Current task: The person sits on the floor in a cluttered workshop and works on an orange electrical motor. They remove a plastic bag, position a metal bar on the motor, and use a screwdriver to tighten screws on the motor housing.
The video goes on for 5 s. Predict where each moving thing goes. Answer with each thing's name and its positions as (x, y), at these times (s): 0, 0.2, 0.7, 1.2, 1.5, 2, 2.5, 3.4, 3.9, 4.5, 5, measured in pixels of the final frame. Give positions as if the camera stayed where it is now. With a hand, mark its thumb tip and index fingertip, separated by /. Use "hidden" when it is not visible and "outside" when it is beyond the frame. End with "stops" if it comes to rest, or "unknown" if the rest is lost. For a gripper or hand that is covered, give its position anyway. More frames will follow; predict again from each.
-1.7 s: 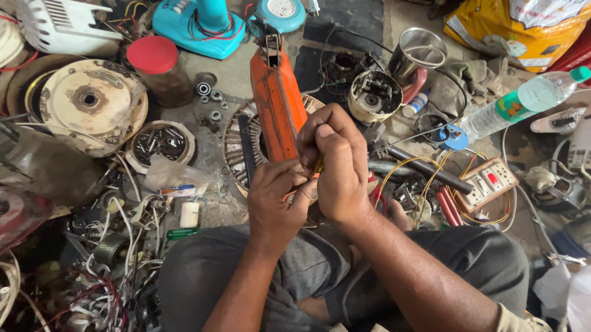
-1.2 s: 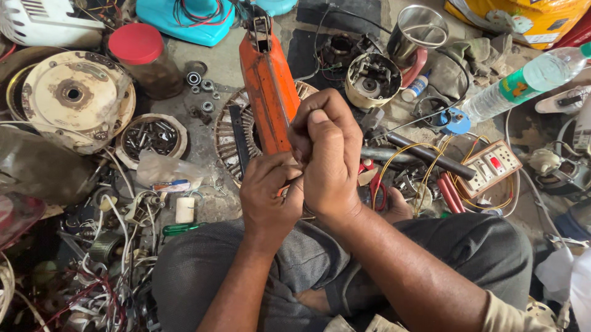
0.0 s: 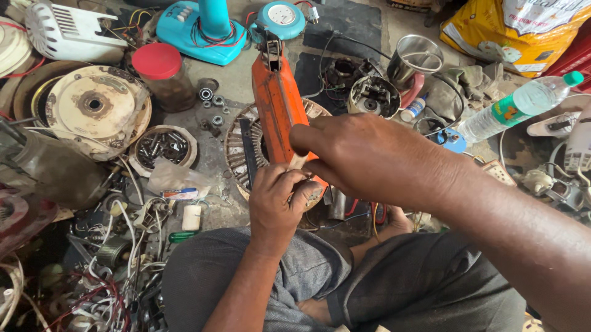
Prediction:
yellow-handled screwdriver: hidden hidden (317, 153) (328, 154) (351, 134) hidden hidden hidden hidden hidden hidden
long flat brownish strip: (297, 163) (301, 156) (302, 160) (294, 153) (267, 171) (277, 188) (278, 189) (290, 186) stops
orange metal motor housing: (280, 115) (281, 115) (282, 113) (281, 114) (282, 128) (281, 120) stops
left hand: (320, 186)/(305, 177) (320, 186)/(306, 176) (319, 185)/(307, 178) (320, 184)/(304, 172) (265, 168)/(275, 147) (245, 166)/(271, 145) (250, 167)/(274, 146) (289, 170)/(294, 150) (284, 173)/(290, 148) stops
right hand: (313, 174)/(311, 147) (312, 175)/(315, 143) (318, 174)/(306, 143) (326, 162)/(318, 144) (345, 145)/(338, 119) (310, 180)/(317, 172) (311, 182)/(315, 171) (318, 184)/(312, 172) (313, 177)/(316, 168) (315, 182)/(311, 167) (314, 178)/(318, 167)

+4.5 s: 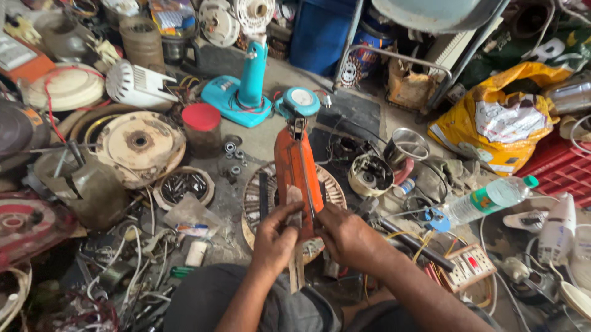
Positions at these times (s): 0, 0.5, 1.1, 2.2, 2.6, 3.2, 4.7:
left hand: (293, 226)/(304, 205) (291, 224)/(301, 203) (291, 224)/(302, 204) (291, 224)/(302, 203) (292, 223)/(303, 203) (290, 225)/(302, 202) (299, 209)/(290, 187)
right hand: (321, 236)/(320, 223) (321, 232)/(325, 223) (321, 232)/(323, 223) (316, 227)/(325, 224) (318, 227)/(326, 220) (321, 227)/(327, 221) (338, 218)/(333, 212)

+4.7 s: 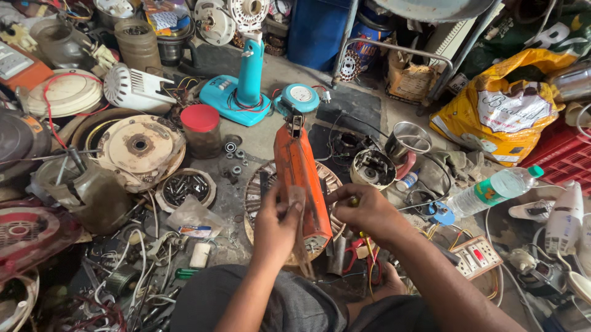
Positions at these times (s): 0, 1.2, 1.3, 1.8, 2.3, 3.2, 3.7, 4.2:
yellow-handled screwdriver: (364, 236) (374, 247) (371, 248) (361, 253) (346, 253) (358, 218) (356, 208) (346, 223)
long flat brownish strip: (298, 232) (306, 202) (304, 201) (299, 191) (307, 197) (292, 195) (290, 188) (296, 187)
orange metal motor housing: (302, 184) (315, 179) stops
left hand: (298, 206)/(288, 185) (301, 164)/(300, 152) (300, 165)/(297, 150) (301, 154)/(298, 136) (285, 142)/(309, 143) (298, 153)/(294, 151) (295, 155)/(289, 154) (301, 151)/(300, 148)
right hand: (336, 214)/(332, 207) (374, 216)/(367, 212) (371, 214)/(365, 210) (369, 216)/(363, 215) (341, 211)/(327, 215) (340, 210)/(336, 204) (333, 201)/(333, 195) (335, 193)/(333, 190)

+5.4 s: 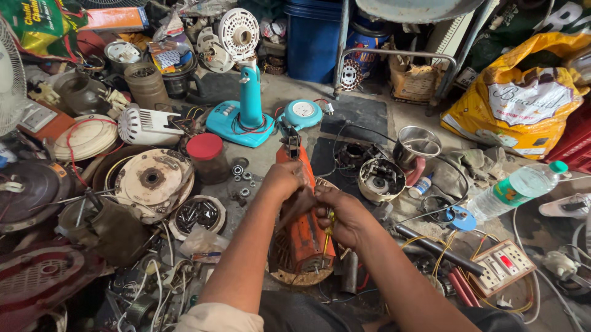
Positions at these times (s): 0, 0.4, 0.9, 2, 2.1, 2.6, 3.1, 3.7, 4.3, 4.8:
yellow-handled screwdriver: (328, 232) (347, 262) (351, 258) (345, 316) (346, 316) (345, 314) (346, 313) (365, 230) hidden hidden
long flat brownish strip: (298, 203) (310, 210) (311, 217) (314, 219) (313, 217) (314, 216) (314, 211) (312, 212) (308, 212) (308, 211)
left hand: (303, 179)/(301, 165) (305, 180)/(302, 165) (301, 175)/(295, 162) (304, 173)/(304, 171) (304, 176)/(302, 172) (308, 184)/(305, 177) (321, 217)/(302, 168) (319, 219)/(301, 170) (317, 221)/(297, 171) (321, 221)/(296, 171)
right hand: (319, 195)/(315, 190) (323, 221)/(319, 216) (329, 249)/(325, 243) (326, 258)/(324, 258) (327, 257)/(326, 258) (330, 258)/(328, 255) (335, 258)/(333, 255) (349, 226)/(349, 222) (337, 223)/(336, 219) (338, 210)/(337, 208)

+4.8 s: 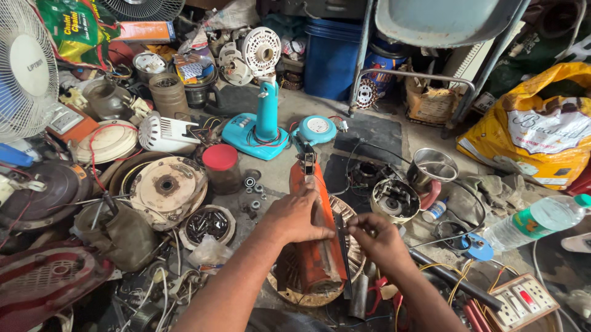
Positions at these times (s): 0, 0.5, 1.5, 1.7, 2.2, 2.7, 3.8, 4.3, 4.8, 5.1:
yellow-handled screwdriver: hidden hidden (365, 301) (366, 303) (380, 296) (373, 291) stops
long flat brownish strip: (319, 228) (323, 233) (328, 222) (328, 222) (329, 219) (329, 218) (327, 215) (328, 212) (323, 210) (329, 219)
orange metal motor housing: (316, 226) (316, 226) (319, 219) (319, 221) (323, 217) (322, 216) (321, 215) (321, 212) (315, 212) (321, 219)
left hand: (332, 240)/(311, 186) (329, 238)/(312, 197) (321, 225)/(330, 202) (322, 230)/(337, 225) (328, 239)/(338, 231) (330, 243)/(339, 233) (337, 247)/(339, 234) (333, 246)/(339, 234) (339, 244)/(340, 232) (327, 238)/(336, 221)
right hand: (350, 229)/(349, 227) (327, 204)/(325, 200) (336, 247)/(334, 244) (338, 248)/(336, 244) (360, 246)/(359, 242) (355, 247)/(354, 247) (351, 246)/(350, 250) (351, 250)/(347, 247) (349, 248)/(346, 248) (356, 249)/(351, 250)

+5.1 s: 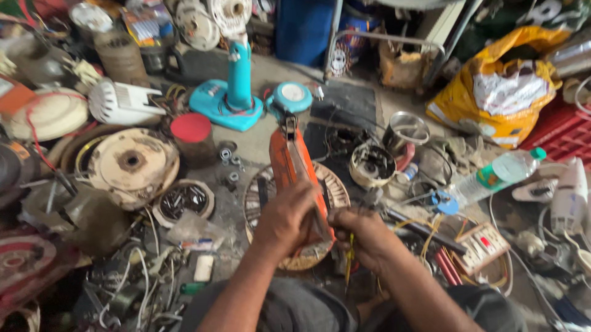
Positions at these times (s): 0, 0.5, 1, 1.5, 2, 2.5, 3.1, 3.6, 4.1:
yellow-handled screwdriver: (350, 255) (352, 257) (353, 241) (352, 241) (351, 243) (349, 244) (352, 247) (352, 255) (348, 266)
left hand: (306, 208)/(315, 190) (291, 191)/(302, 167) (283, 179)/(298, 156) (282, 171)/(295, 150) (284, 146)/(275, 148) (285, 138)/(280, 148) (280, 147)/(276, 146) (310, 240)/(319, 217) (307, 236)/(315, 214)
right hand: (335, 216)/(331, 217) (335, 214)/(332, 216) (339, 201)/(337, 199) (339, 200)/(338, 199) (337, 202)/(336, 202) (335, 204)/(333, 203) (339, 207)/(338, 206) (338, 211)/(335, 212) (330, 224)/(325, 226)

